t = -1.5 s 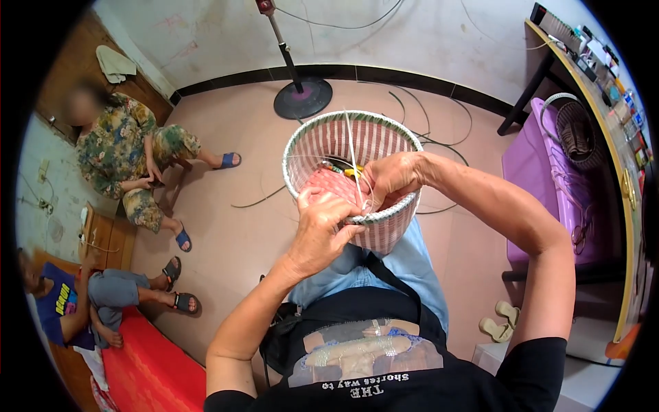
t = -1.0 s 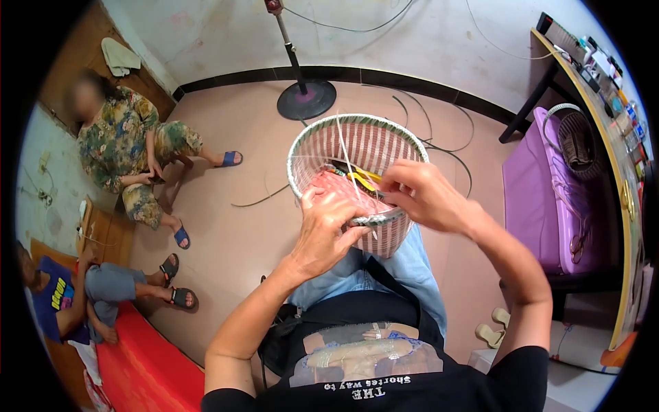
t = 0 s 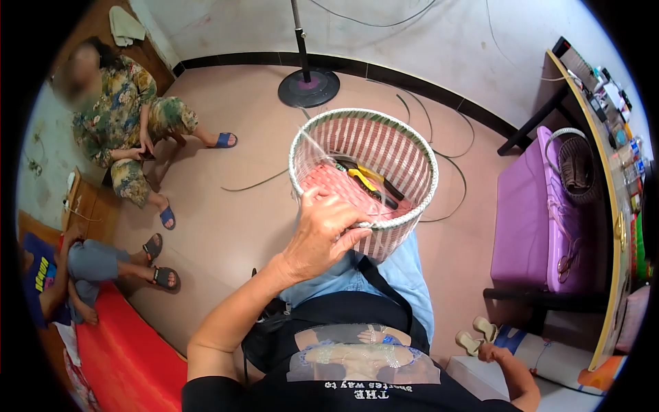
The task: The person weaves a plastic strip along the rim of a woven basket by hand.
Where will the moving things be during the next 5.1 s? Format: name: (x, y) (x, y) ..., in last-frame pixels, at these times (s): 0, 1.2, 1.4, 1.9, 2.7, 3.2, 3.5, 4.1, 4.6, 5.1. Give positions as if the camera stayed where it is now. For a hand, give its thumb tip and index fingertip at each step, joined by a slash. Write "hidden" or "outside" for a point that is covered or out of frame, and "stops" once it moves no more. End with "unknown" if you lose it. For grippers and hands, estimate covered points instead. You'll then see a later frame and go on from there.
white plastic strip: (335, 170) (393, 176) (444, 237) (414, 281) (383, 250) (375, 280) (388, 286) (410, 300) (418, 304) (426, 301)
left hand: (367, 234)/(363, 222) (368, 237)/(367, 225) (367, 219)/(368, 211) (372, 207)/(381, 202) (336, 210)/(354, 203) (358, 221)/(362, 214) (367, 226)/(368, 213) (368, 244)/(369, 226) stops
right hand: (476, 355)/(477, 355) (452, 282)/(449, 272) (397, 240)/(383, 263) (448, 304)/(459, 314) (414, 228)/(408, 246) (384, 240)/(386, 250) (395, 270)/(398, 283) (430, 311)/(433, 317) (382, 268)/(374, 265) (377, 263)/(385, 277)

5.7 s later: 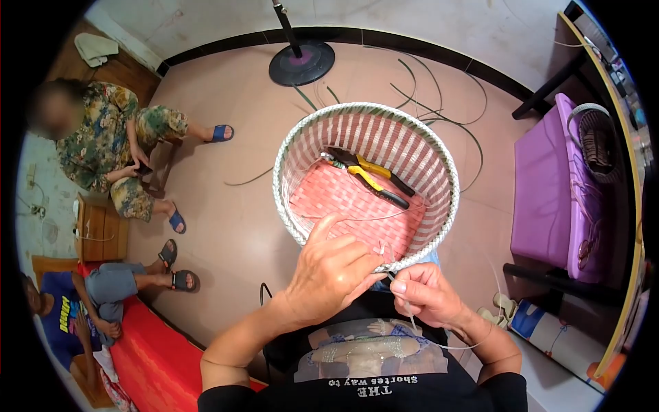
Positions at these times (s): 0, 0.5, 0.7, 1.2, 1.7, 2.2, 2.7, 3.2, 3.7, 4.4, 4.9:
white plastic strip: (445, 346) (482, 306) (451, 307) (481, 271) (507, 305) (574, 265) (492, 306) (382, 123) (369, 163) (375, 184) (343, 180)
left hand: (378, 277)/(377, 262) (373, 275)/(372, 262) (372, 278)/(373, 266) (391, 285)/(403, 276) (444, 346)/(443, 342) (432, 355)/(429, 349) (497, 289)/(500, 290) (385, 169)/(411, 175) (394, 216)/(410, 212) (332, 194)/(346, 183) (263, 156)/(275, 155)
right hand: (395, 283)/(401, 301) (417, 284)/(414, 291) (440, 284)/(418, 276) (457, 261)/(452, 254) (507, 300)/(496, 277) (612, 219)/(609, 217) (493, 321)/(476, 326) (475, 297)/(468, 305) (525, 258)/(526, 249) (471, 296)/(469, 304) (476, 324)/(477, 331)

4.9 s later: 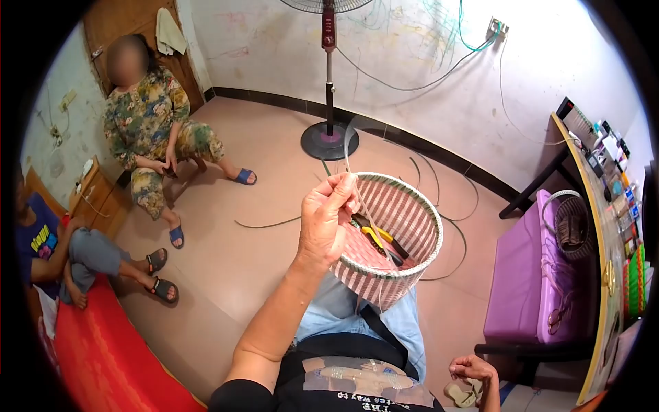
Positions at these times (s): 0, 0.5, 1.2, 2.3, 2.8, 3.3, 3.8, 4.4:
white plastic strip: (369, 221) (408, 221) (399, 328) (396, 332) (392, 337) (396, 330) (397, 334) (391, 315)
left hand: (348, 178)/(353, 181) (407, 250)/(411, 249) (394, 255)/(397, 252) (385, 277)/(389, 267) (385, 279)/(387, 274) (379, 265)/(378, 263) (382, 259)/(378, 249) (392, 263)/(389, 261)
right hand: (450, 369)/(451, 375) (449, 287)/(445, 281) (420, 314)/(418, 313) (403, 299)/(400, 295) (396, 298)/(393, 295) (414, 280)/(418, 274) (386, 239)/(387, 238) (395, 243)/(393, 247)

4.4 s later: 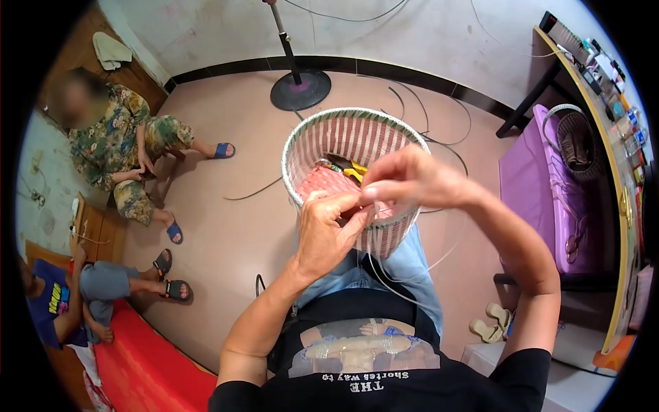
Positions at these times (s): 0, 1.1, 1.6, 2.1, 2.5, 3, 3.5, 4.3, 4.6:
white plastic strip: (383, 273) (381, 180) (403, 99) (412, 119) (372, 160) (368, 177) (351, 177) (376, 165) (377, 151)
left hand: (373, 209)/(369, 208) (374, 211)/(368, 211) (377, 216)/(373, 212) (376, 220)/(371, 217) (375, 217)/(369, 217) (369, 227)/(365, 220) (359, 253)/(365, 223) (368, 239)/(367, 221) (374, 234)/(364, 224)
right hand: (369, 185)/(369, 189) (391, 176)/(384, 179) (471, 31)/(455, 38) (451, 41)/(445, 51) (366, 189)/(373, 194) (375, 200)/(374, 204) (361, 198)/(362, 206) (381, 116)/(376, 126) (380, 88)/(376, 99)

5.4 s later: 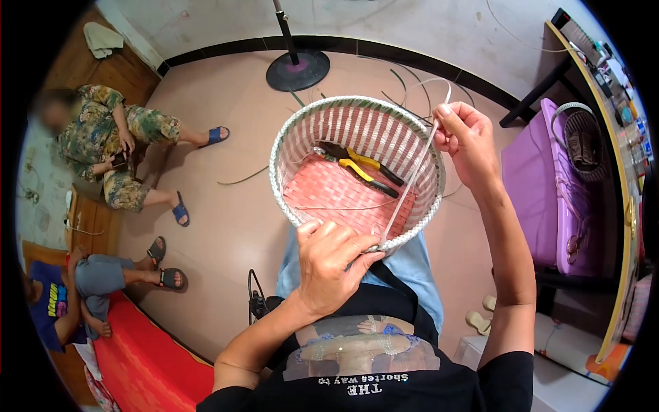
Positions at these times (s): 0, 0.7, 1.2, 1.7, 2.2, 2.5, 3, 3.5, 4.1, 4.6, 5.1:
white plastic strip: (417, 170) (388, 177) (346, 199) (325, 193) (397, 168) (472, 171) (528, 87) (424, 16) (445, 46) (466, 34) (456, 84)
left hand: (378, 257)/(374, 242) (383, 270)/(397, 242) (380, 267)/(388, 250) (378, 262)/(385, 244) (316, 157)/(321, 122) (260, 116)/(263, 106) (338, 90)/(337, 90) (269, 78)/(269, 79) (299, 102)/(301, 106) (312, 126)/(314, 134) (315, 158)/(317, 167)
right hand: (441, 106)/(437, 117) (380, 112)/(382, 123) (318, 153)/(326, 161) (300, 155)/(307, 162) (332, 141)/(347, 153) (455, 136)/(447, 138) (387, 62)/(369, 70) (432, 55)/(414, 54) (462, 42)/(440, 43) (467, 48)/(449, 47) (474, 56)/(469, 61)

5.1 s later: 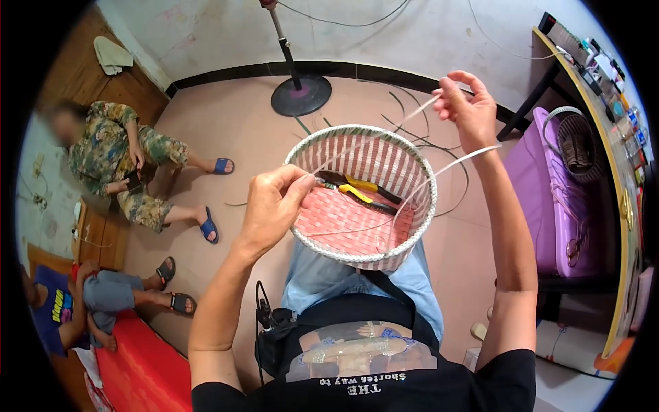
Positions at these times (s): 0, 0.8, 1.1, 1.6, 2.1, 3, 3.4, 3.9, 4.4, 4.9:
pink and white woven basket: (359, 197) (359, 197) (355, 199) (358, 219) (359, 230) (367, 229) (365, 215) (367, 205) (369, 208) (373, 209)
white plastic strip: (427, 104) (431, 174) (428, 186) (421, 217) (423, 243) (428, 255) (415, 229) (416, 207) (415, 212) (418, 206)
left hand: (312, 176)/(314, 184) (349, 201)/(349, 207) (373, 279)/(363, 248) (367, 302)/(365, 291) (364, 313)/(366, 300) (363, 315)/(364, 307) (362, 292)/(361, 285) (366, 273)/(360, 265) (367, 273)/(355, 262) (373, 268)/(363, 254)
right hand: (445, 77)/(442, 82) (366, 167)/(361, 173) (374, 183)/(376, 191) (371, 260)/(376, 256) (373, 286)/(375, 282) (376, 294)/(377, 289) (367, 275)/(370, 268) (373, 258)/(375, 249) (372, 262)/(377, 254) (377, 249)/(376, 244)

